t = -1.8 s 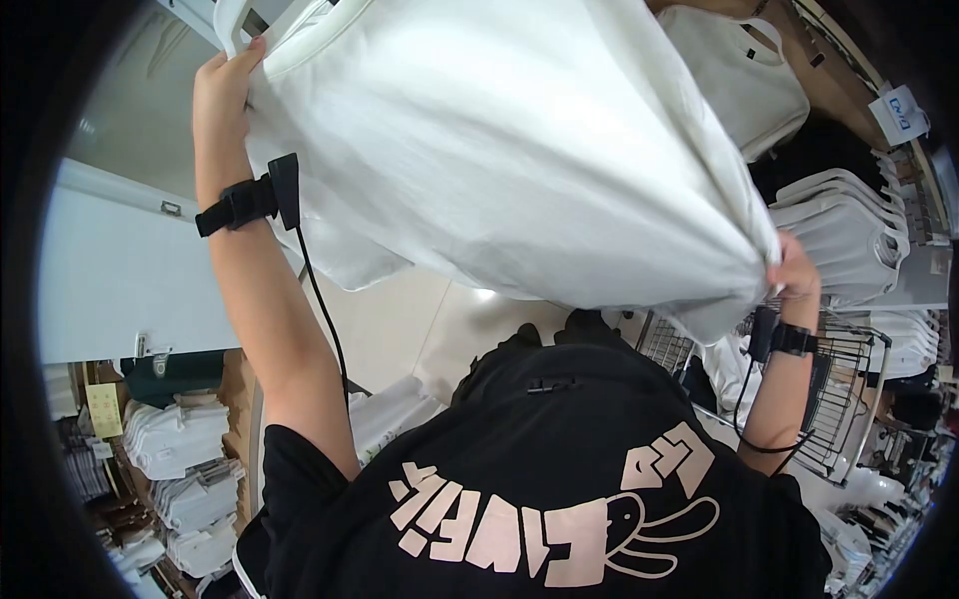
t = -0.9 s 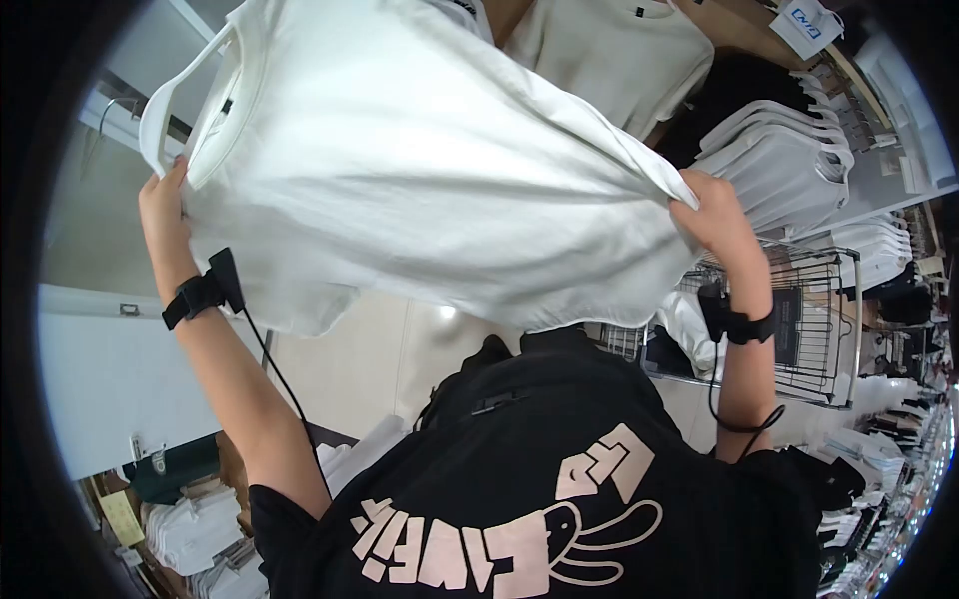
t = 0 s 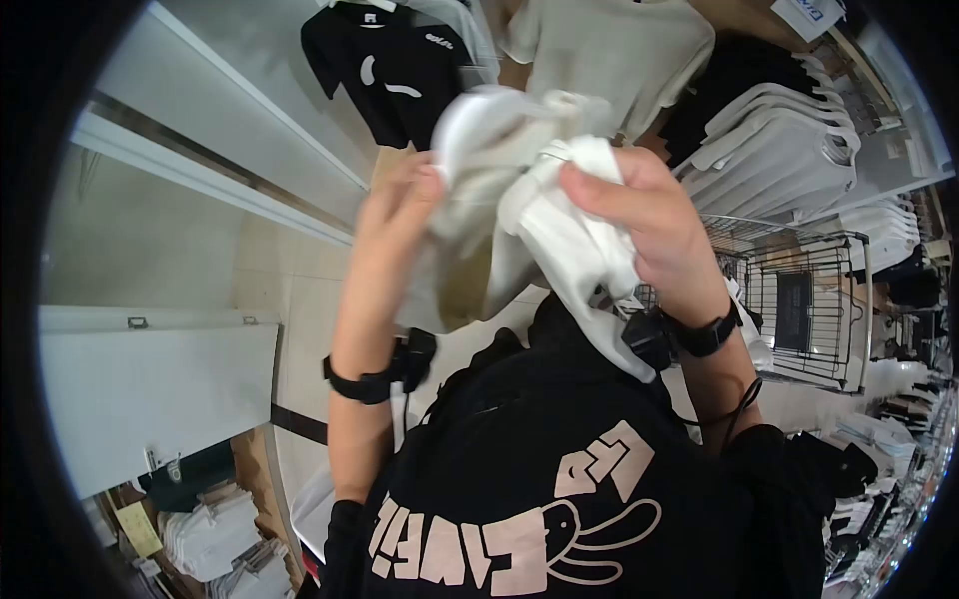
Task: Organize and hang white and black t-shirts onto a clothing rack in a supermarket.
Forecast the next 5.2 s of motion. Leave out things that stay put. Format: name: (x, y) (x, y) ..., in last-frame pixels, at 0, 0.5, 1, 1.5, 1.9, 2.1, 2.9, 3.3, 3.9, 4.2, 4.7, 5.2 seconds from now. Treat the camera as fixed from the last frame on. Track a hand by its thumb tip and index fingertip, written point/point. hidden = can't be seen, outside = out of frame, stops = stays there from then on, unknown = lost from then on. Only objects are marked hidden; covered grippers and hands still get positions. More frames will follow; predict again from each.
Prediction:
white t-shirt on a white hanger: (524, 210) (530, 203) (455, 174) (404, 187) (406, 203) (412, 197) (416, 201) (395, 203) (445, 243) (412, 241) (473, 55) (507, 45)
left hand: (431, 161)/(446, 160) (489, 163)/(512, 178) (367, 147)/(404, 135) (329, 178)/(358, 161) (329, 181)/(362, 161) (341, 177)/(374, 160) (337, 182)/(369, 164) (314, 205)/(332, 187) (469, 305)/(485, 259) (323, 249)/(289, 234) (442, 263)/(437, 247) (372, 313)/(370, 280)
right hand: (573, 160)/(537, 185) (504, 220)/(492, 190) (502, 242)/(501, 230) (538, 162)/(468, 199) (542, 237)/(476, 183) (559, 253)/(487, 176) (565, 191)/(500, 183) (550, 286)/(548, 256) (424, 175)/(420, 151) (383, 127)/(368, 100) unknown

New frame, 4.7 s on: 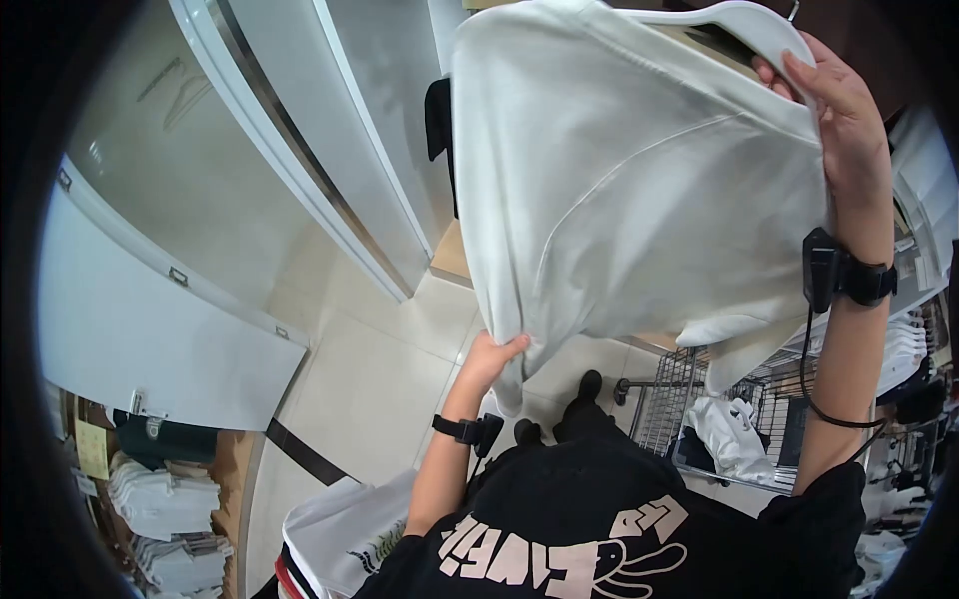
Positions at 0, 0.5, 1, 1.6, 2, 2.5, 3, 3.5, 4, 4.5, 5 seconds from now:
white t-shirt on a white hanger: (629, 187) (651, 194) (702, 231) (791, 348) (842, 410) (861, 449) (834, 461) (889, 446) (880, 426) (866, 409) (874, 372)
left hand: (530, 336)/(523, 323) (467, 359)/(463, 333) (513, 401)/(509, 388) (580, 402)/(579, 386) (700, 408)/(699, 395) (764, 381)/(764, 377) (823, 362)/(826, 359) (882, 408)/(873, 391) (872, 429)/(878, 421) (891, 407)/(898, 397) (823, 404)/(811, 371)
right hand: (786, 51)/(754, 36) (846, 81)/(829, 71) (895, 118)/(884, 109) (952, 274)/(948, 251) unknown

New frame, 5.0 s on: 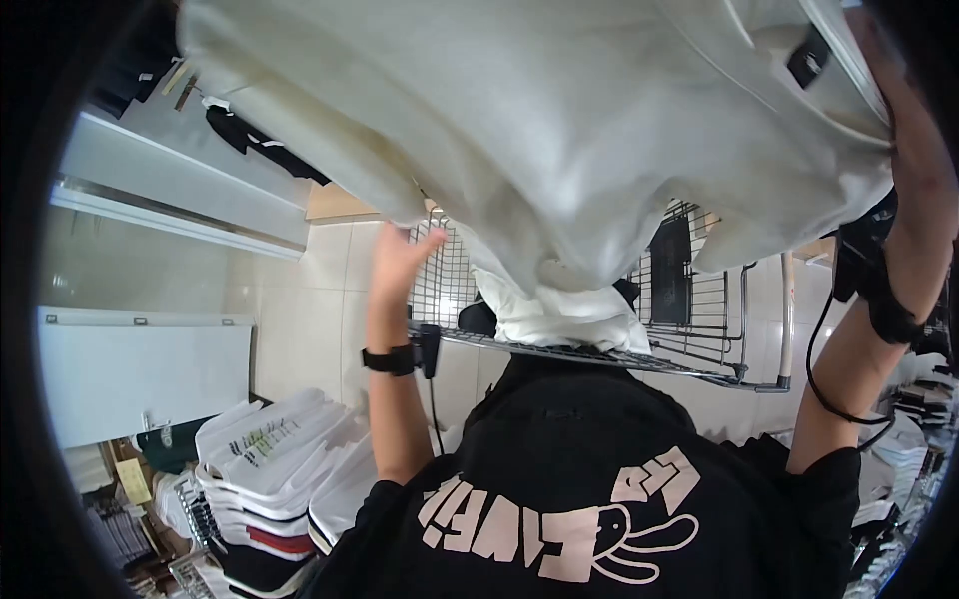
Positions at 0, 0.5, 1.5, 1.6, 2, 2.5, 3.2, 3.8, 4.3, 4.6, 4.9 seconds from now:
white t-shirt on a white hanger: (554, 135) (547, 218) (550, 264) (547, 269) (533, 283) (197, 204) stops
white t-shirt on a white hanger: (401, 66) (401, 66) (401, 66) (401, 66) (401, 66) (401, 66) (401, 66) (401, 66) (409, 60) (407, 60) (396, 86)
metal wire shopping cart: (607, 299) (607, 299) (607, 299) (607, 299) (607, 299) (559, 285) (589, 273) (629, 260) stops
left hand: (446, 225)/(420, 187) (548, 308)/(551, 290) (535, 357)/(530, 341) (535, 356)/(529, 340) (528, 373)/(519, 352) (406, 350)/(398, 344) (360, 347)/(378, 341) (278, 309)/(290, 309) (285, 214)/(297, 213) (279, 231)/(289, 231) (274, 193)/(280, 195)
right hand: (834, 26)/(827, 9) (691, 170)/(701, 153) (584, 268)/(595, 258) (567, 270)/(578, 256) (548, 344)/(541, 327) (494, 356)/(502, 358) (449, 300)/(456, 293) (416, 237)/(421, 240) outside outside (356, 63)/(368, 57)

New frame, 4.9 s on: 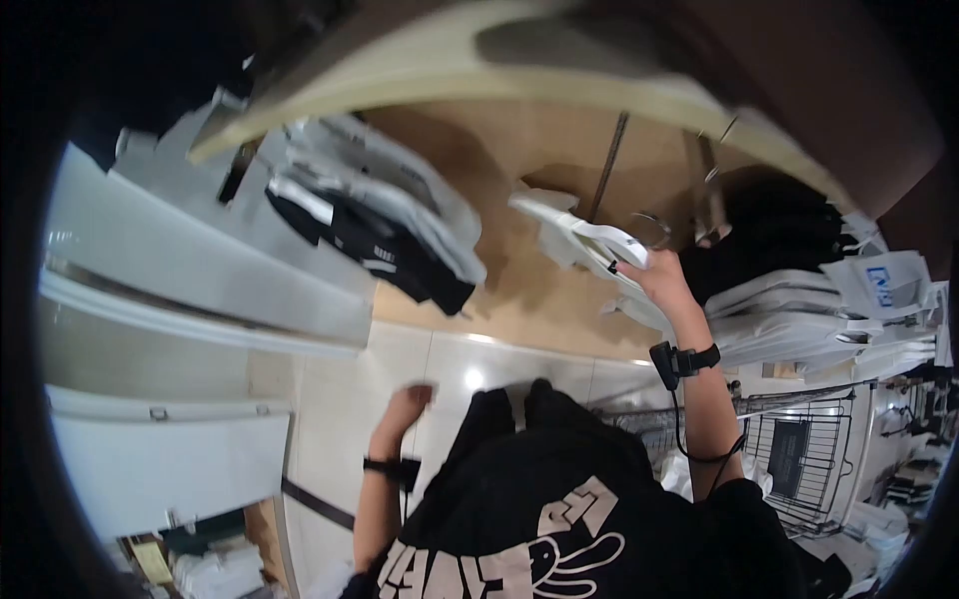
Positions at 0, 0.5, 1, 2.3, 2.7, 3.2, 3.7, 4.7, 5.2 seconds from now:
white t-shirt on a white hanger: (599, 258) (569, 401) (495, 458) (501, 448) (506, 445) (503, 447) (499, 449) (491, 449) (484, 444)
left hand: (428, 389)/(431, 387) (503, 402)/(494, 366) (429, 498)/(420, 491) (413, 520)/(405, 512) (421, 513)/(409, 495) (422, 517)/(414, 501) (420, 519)/(413, 506) (407, 507)/(400, 493) (400, 506)/(391, 493)
right hand: (619, 261)/(630, 251) (545, 441)/(557, 398) (505, 529)/(503, 511) (493, 536)/(475, 531) (488, 527)/(484, 524) (484, 529)/(483, 523) (483, 529)/(478, 526) (482, 538)/(478, 537) (494, 524)/(480, 523)

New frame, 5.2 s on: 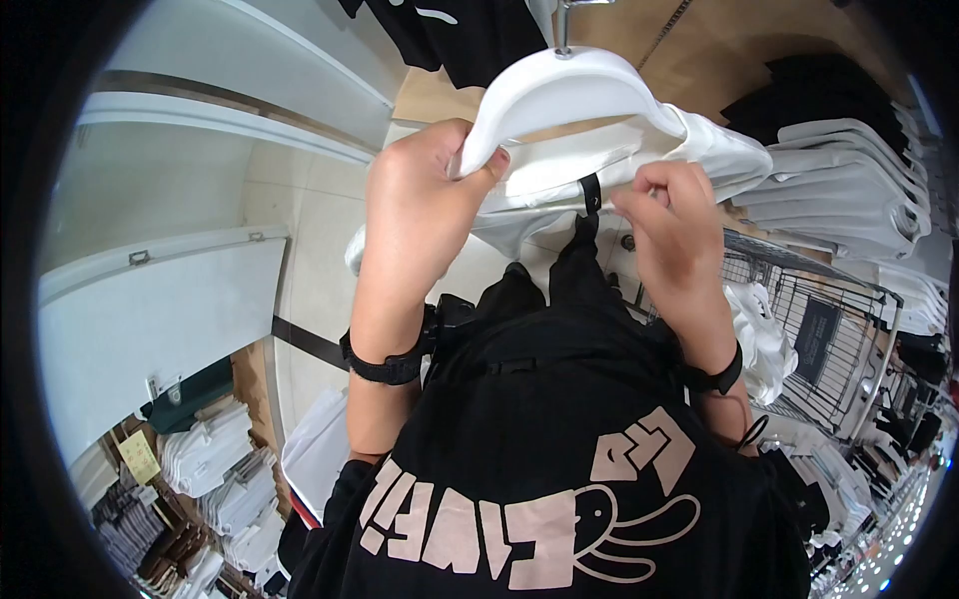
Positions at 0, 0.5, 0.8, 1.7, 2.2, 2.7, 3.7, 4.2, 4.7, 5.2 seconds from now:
white t-shirt on a white hanger: (557, 187) (536, 224) (516, 223) (497, 150) (522, 116) (340, 249) (497, 249) (481, 155) (469, 153) (401, 193)
left hand: (504, 149)/(481, 145) (416, 166)/(407, 154) (444, 177)/(430, 160) (369, 217)/(365, 205) (266, 238)/(280, 206) (154, 347)/(152, 312) (139, 63)/(155, 62) (132, 75)/(134, 82) (116, 140)/(125, 139) unknown
right hand: (638, 213)/(627, 200) (617, 312)/(618, 306) (634, 251)/(614, 213) (745, 2)/outside unknown

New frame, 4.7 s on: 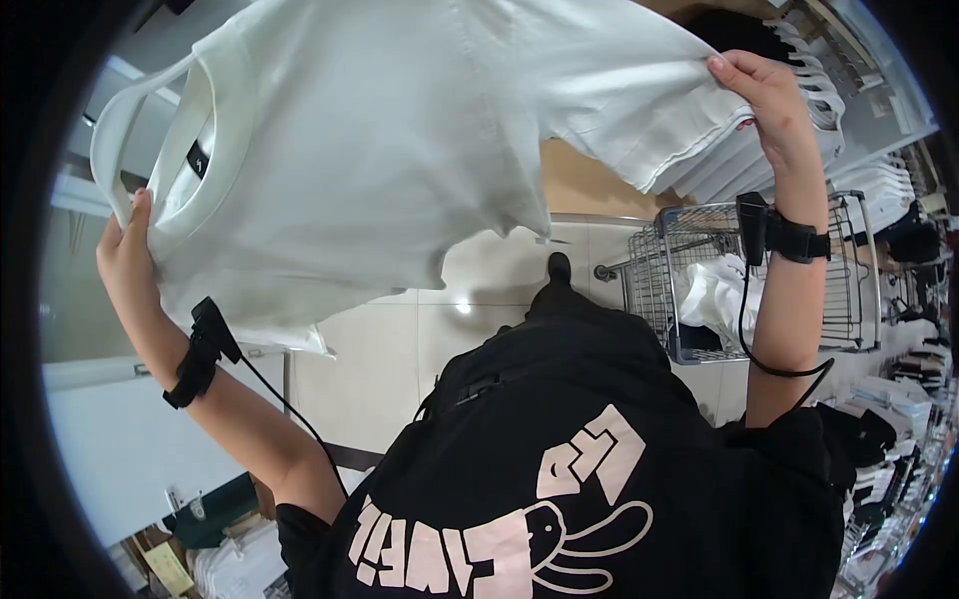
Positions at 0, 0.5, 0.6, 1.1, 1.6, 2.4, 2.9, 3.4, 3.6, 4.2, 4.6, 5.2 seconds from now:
white t-shirt on a white hanger: (405, 150) (365, 187) (362, 173) (297, 190) (337, 188) (309, 225) (407, 281) (443, 336) (443, 333) (458, 213) (496, 246) (436, 79)
left hand: (140, 186)/(143, 196) (109, 148)/(115, 163) (100, 135)/(108, 153) unknown
right hand: (710, 58)/(704, 64) outside outside (504, 144)/(506, 140) (612, 86)/(598, 93) (614, 299)/(614, 307) (442, 156)/(402, 200) (464, 156)/(431, 141) (480, 149)/(450, 132) (471, 169)/(490, 175) (502, 186)/(505, 173) outside

